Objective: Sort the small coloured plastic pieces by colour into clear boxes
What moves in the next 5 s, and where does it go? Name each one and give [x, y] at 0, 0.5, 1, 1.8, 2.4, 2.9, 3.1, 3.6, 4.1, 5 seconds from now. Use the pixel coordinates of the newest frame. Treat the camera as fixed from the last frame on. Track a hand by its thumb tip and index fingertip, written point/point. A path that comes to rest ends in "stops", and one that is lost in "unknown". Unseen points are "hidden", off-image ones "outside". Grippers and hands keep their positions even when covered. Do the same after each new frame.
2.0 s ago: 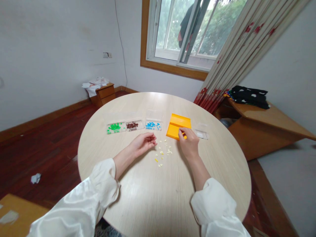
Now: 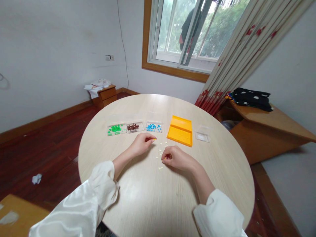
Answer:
small clear lidded box: [202, 135] [202, 135] [202, 135] [202, 135] [202, 135] [202, 135] [202, 135] [202, 135] [205, 140] [180, 143]
small yellow plastic piece: [156, 139] [156, 140] [156, 139] [162, 140] hidden hidden hidden hidden hidden hidden
left hand: [154, 142]/[157, 141] [159, 141]/[156, 143] [159, 138]/[156, 138] [159, 141]/[158, 141] [154, 135]/[153, 137] [146, 139]/[146, 141] [142, 142]/[141, 143] [144, 149]/[145, 149] [145, 149]/[147, 151] [152, 150]/[153, 151]
right hand: [166, 160]/[162, 163] [163, 153]/[161, 155] [161, 142]/[162, 141] [163, 139]/[164, 140] [190, 133]/[187, 130] [189, 137]/[187, 136] [184, 144]/[184, 141] [191, 139]/[188, 134] [205, 146]/[202, 144] [183, 149]/[181, 151]

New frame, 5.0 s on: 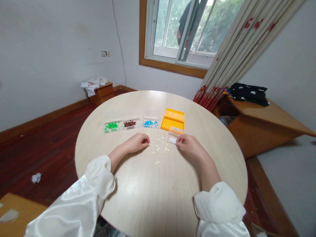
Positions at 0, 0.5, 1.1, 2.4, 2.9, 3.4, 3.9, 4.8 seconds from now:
left hand: [149, 145]/[149, 146] [149, 144]/[149, 145] [150, 139]/[150, 141] [150, 137]/[148, 141] [150, 139]/[150, 138] [160, 140]/[157, 138] [154, 136]/[156, 137] [156, 140]/[158, 142]
right hand: [180, 143]/[177, 145] [170, 145]/[164, 146] [177, 133]/[174, 133] [165, 141]/[161, 141] [180, 133]/[175, 131] [157, 142]/[154, 141] [173, 133]/[170, 135] [164, 143]/[162, 146]

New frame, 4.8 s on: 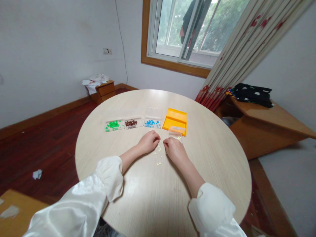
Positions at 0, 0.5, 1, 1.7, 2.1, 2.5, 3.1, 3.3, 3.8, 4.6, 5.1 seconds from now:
left hand: [158, 141]/[160, 142] [158, 139]/[159, 141] [160, 140]/[161, 141] [157, 147]/[160, 147] [156, 146]/[158, 148] stops
right hand: [166, 143]/[164, 146] [177, 136]/[171, 134] [162, 142]/[158, 140] [178, 137]/[173, 136] [168, 152]/[166, 149] [170, 150]/[165, 152] [170, 150]/[165, 152] [168, 151]/[165, 152] [169, 149]/[165, 152] [167, 147]/[166, 149] [178, 135]/[174, 135]

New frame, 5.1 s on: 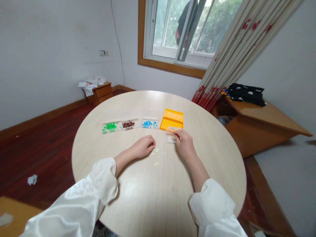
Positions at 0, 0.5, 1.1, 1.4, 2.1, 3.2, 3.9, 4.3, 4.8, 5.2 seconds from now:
left hand: [153, 147]/[154, 149] [153, 146]/[155, 148] [152, 146]/[154, 148] [150, 143]/[152, 145] [151, 143]/[152, 145] [155, 140]/[155, 142] [150, 139]/[151, 141] [150, 139]/[151, 141] [150, 139]/[151, 141] [152, 141]/[153, 143]
right hand: [175, 135]/[171, 135] [163, 147]/[160, 149] [162, 150]/[157, 150] [161, 150]/[155, 150] [176, 134]/[172, 133] [174, 135]/[171, 136] [159, 151]/[154, 154] [155, 154]/[152, 157] [155, 152]/[150, 154] [176, 135]/[171, 134]

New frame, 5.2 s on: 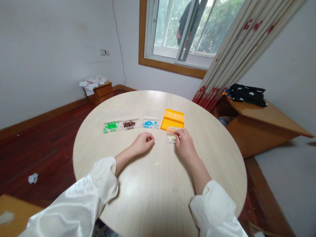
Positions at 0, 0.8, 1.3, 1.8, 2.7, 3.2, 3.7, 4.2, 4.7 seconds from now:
right hand: [176, 135]/[171, 134] [161, 158]/[156, 161] [162, 163]/[155, 165] [162, 162]/[157, 165] [175, 135]/[172, 136] [181, 132]/[178, 131] [173, 137]/[169, 137] [158, 166]/[155, 169] [160, 163]/[157, 167]

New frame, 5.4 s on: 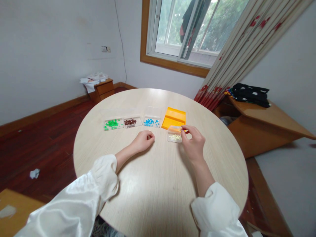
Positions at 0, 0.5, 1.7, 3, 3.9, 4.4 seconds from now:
small clear lidded box: [174, 135] [174, 135] [166, 138] [167, 139] [164, 138] [179, 142]
left hand: [153, 139]/[154, 141] [153, 139]/[154, 141] [155, 141]/[158, 131] [155, 143]/[161, 136] [154, 143]/[160, 136] [126, 113]/[128, 108]
right hand: [184, 130]/[180, 128] [191, 129]/[202, 115] [171, 137]/[167, 132] [176, 137]/[167, 136] [165, 143]/[162, 134] [185, 149]/[180, 141]

